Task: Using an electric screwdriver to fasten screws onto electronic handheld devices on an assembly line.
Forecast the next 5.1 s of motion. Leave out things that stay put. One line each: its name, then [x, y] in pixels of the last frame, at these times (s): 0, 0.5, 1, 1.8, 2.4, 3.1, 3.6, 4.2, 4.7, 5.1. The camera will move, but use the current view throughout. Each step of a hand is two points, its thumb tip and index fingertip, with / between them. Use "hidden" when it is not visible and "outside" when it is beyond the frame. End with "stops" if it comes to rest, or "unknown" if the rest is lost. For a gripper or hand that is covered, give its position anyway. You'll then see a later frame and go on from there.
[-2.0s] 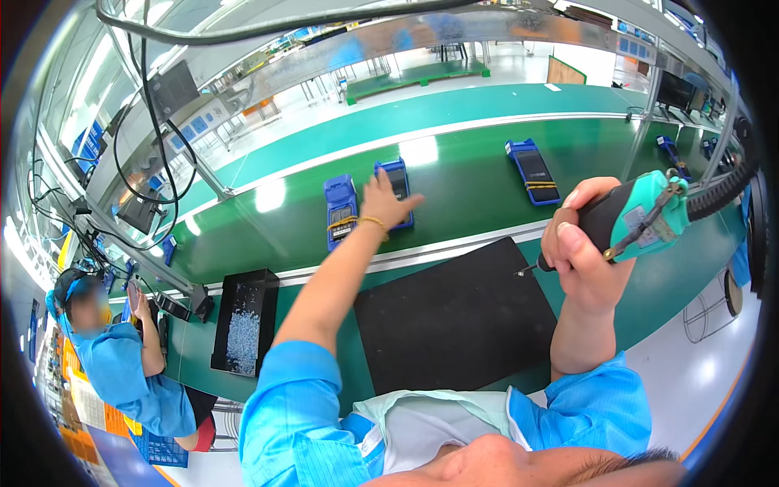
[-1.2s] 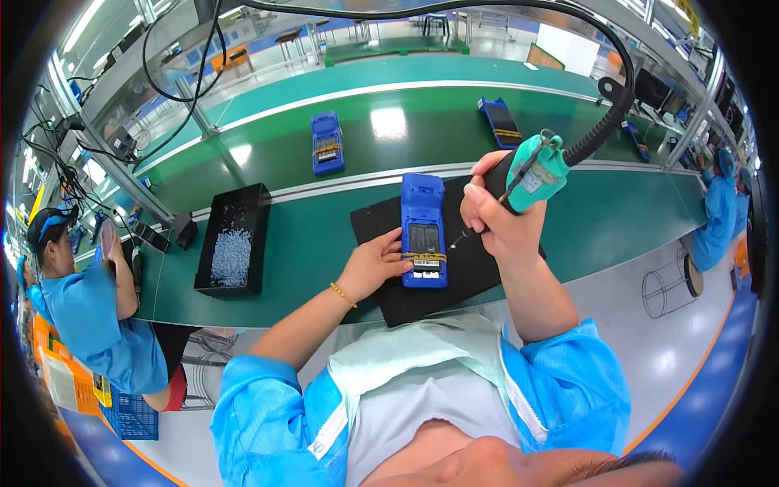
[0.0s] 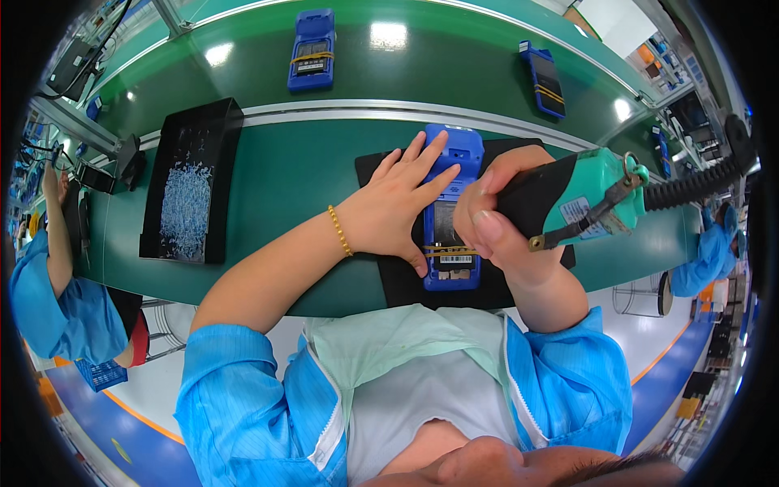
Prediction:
teal and black electric screwdriver: [566, 201] [558, 212] [566, 219] [608, 218] [599, 228] [612, 235] [596, 269] [572, 298] [575, 308] [603, 299]
right hand: [466, 221]/[482, 179] [449, 231]/[479, 197] [449, 234]/[483, 195] [523, 229]/[549, 191] [509, 234]/[531, 203] [521, 239]/[546, 201] [498, 294]/[520, 243] [460, 302]/[494, 272] [461, 308]/[496, 275] [501, 309]/[527, 257]

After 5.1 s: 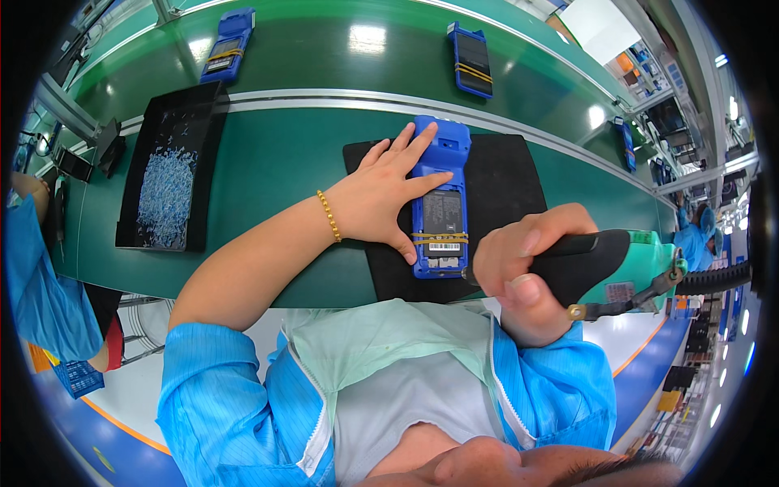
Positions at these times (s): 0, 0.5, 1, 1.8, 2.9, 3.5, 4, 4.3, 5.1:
teal and black electric screwdriver: [602, 268] [644, 278] [618, 270] [601, 276] [613, 280] [614, 274] [614, 259] [609, 274] [595, 187]
blue handheld terminal with rubber bands: [441, 197] [446, 196] [449, 200] [450, 198] [450, 199] [454, 202] [454, 202] [454, 202] [327, 68]
left hand: [406, 258]/[450, 177] [439, 278]/[445, 258] [433, 253]/[450, 245] [425, 252]/[458, 252] [429, 265]/[443, 260] [414, 199]/[423, 191] [185, 144]/[172, 118] [441, 306]/[474, 268] [359, 123]/[360, 106]
right hand: [508, 282]/[527, 233] [601, 291]/[613, 238] [557, 265]/[570, 233] [524, 280]/[549, 248] [530, 279]/[555, 252] [557, 262]/[574, 233] [569, 247]/[581, 222] [562, 249]/[585, 235] [558, 175]/[575, 164]

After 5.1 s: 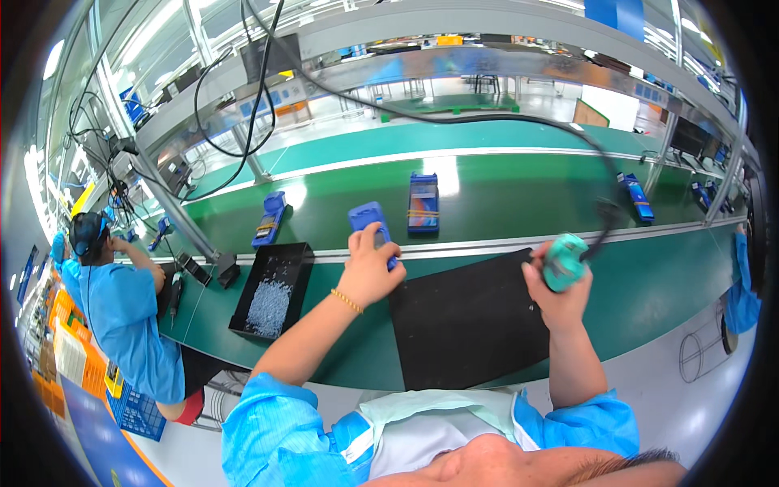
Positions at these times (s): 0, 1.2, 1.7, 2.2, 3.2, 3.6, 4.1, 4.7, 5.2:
teal and black electric screwdriver: [562, 264] [515, 251] [569, 246] [497, 277] [481, 286] [481, 292] [480, 290] [493, 282] [534, 275]
blue handheld terminal with rubber bands: [372, 233] [327, 215] stops
blue handheld terminal with rubber bands: [424, 203] [440, 268] [457, 309] [463, 317] [464, 316] [464, 316] [464, 315] [457, 315] [457, 314]
left hand: [397, 268]/[397, 256] [409, 274]/[443, 270] [431, 340]/[437, 313] [448, 297]/[434, 254] unknown
right hand: [525, 268]/[535, 254] [517, 254]/[524, 238] [538, 241]/[547, 231] [449, 299]/[455, 274] [442, 307]/[453, 279] [435, 323]/[449, 297] [436, 316]/[453, 295] [467, 302]/[472, 275] [506, 296]/[510, 265]

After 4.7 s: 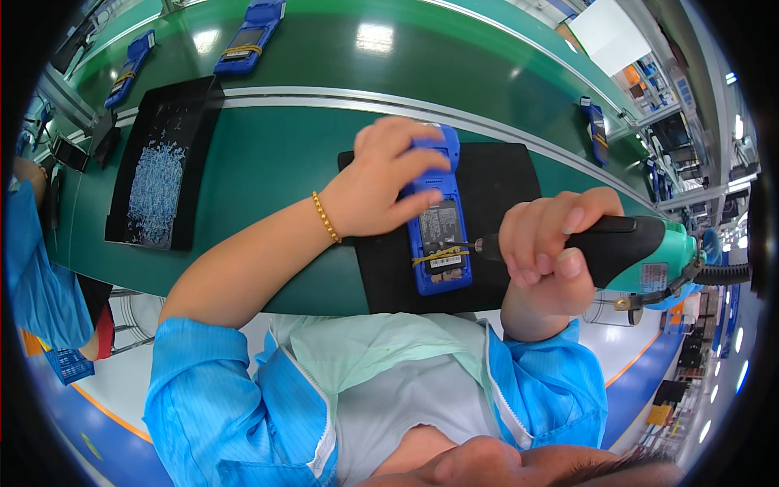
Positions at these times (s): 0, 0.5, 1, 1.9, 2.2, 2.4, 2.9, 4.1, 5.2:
teal and black electric screwdriver: [627, 254] [658, 260] [630, 243] [623, 255] [616, 246] [608, 244] [602, 243] [620, 253] [609, 276]
left hand: [427, 198]/[439, 155] [427, 246]/[433, 236] [428, 269]/[439, 264] [428, 285]/[444, 274] [432, 288]/[451, 274] [433, 290]/[450, 277] [434, 290]/[449, 277] [433, 289]/[448, 276] [153, 160]/[149, 153]
right hand: [568, 262]/[575, 213] [610, 265]/[622, 220] [572, 234]/[583, 206] [552, 237]/[578, 212] [546, 238]/[568, 212] [535, 235]/[560, 210] [522, 240]/[549, 211] [550, 237]/[568, 220] [555, 313]/[556, 249]

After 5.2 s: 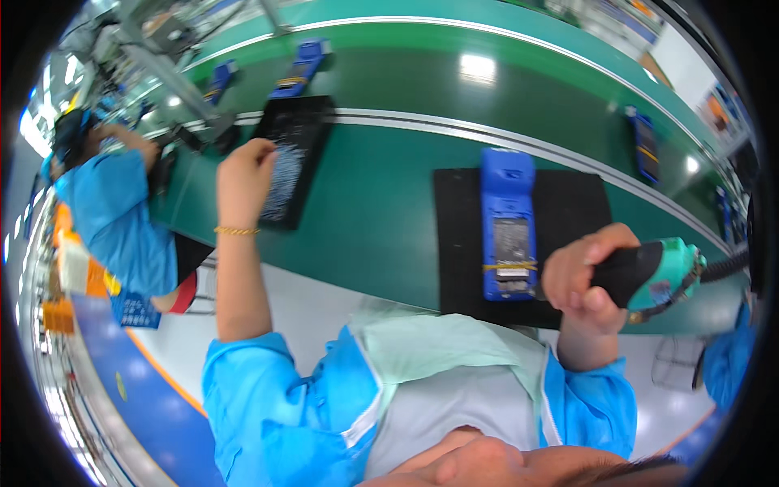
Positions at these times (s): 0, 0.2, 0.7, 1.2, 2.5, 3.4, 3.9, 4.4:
teal and black electric screwdriver: [643, 274] [641, 275] [624, 279] [607, 300] [628, 311] [651, 303] [648, 307] [644, 311]
left hand: [273, 154]/[269, 148] [269, 156]/[268, 153] [439, 261]/[475, 202] [479, 302]/[532, 226] [478, 302]/[527, 241] [487, 314]/[496, 303] unknown
right hand: [588, 306]/[595, 247] [596, 300]/[599, 244] [551, 308]/[568, 255] [530, 327]/[551, 275] [552, 330]/[580, 284] [592, 296]/[615, 259] [581, 299]/[607, 271] [572, 294]/[599, 277]

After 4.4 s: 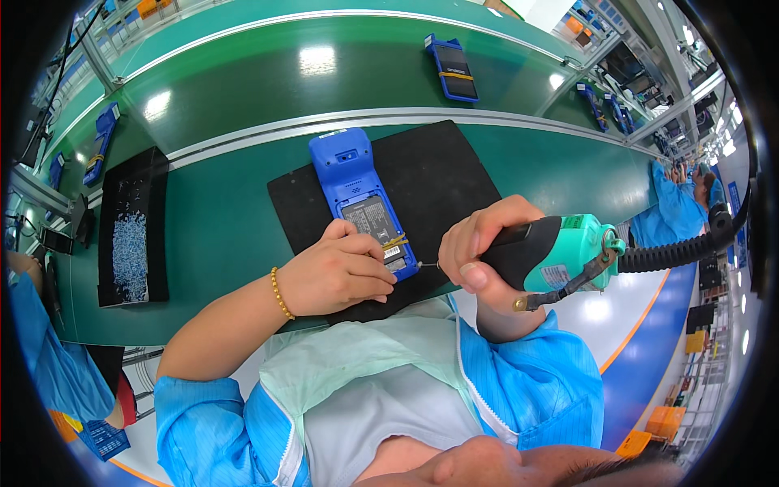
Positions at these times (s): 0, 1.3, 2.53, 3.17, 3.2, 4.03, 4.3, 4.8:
teal and black electric screwdriver: [548, 253] [607, 262] [593, 260] [595, 271] [597, 271] [593, 269] [590, 265] [581, 245]
blue handheld terminal with rubber bands: [363, 205] [364, 215] [381, 211] [383, 214] [382, 214] [406, 219] [384, 214] [294, 104]
left hand: [382, 305]/[387, 292] [193, 194]/[187, 187] [391, 236]/[389, 226] [391, 232]/[381, 224] [390, 232]/[380, 223] [354, 176]/[360, 128] [346, 186]/[332, 131] [259, 83]/[234, 66]
right hand: [452, 267]/[477, 237] [549, 262]/[561, 223] [536, 253]/[552, 222] [536, 263]/[558, 233] [541, 264]/[560, 234] [525, 263]/[555, 235] [531, 259]/[551, 232] [521, 239]/[545, 216]

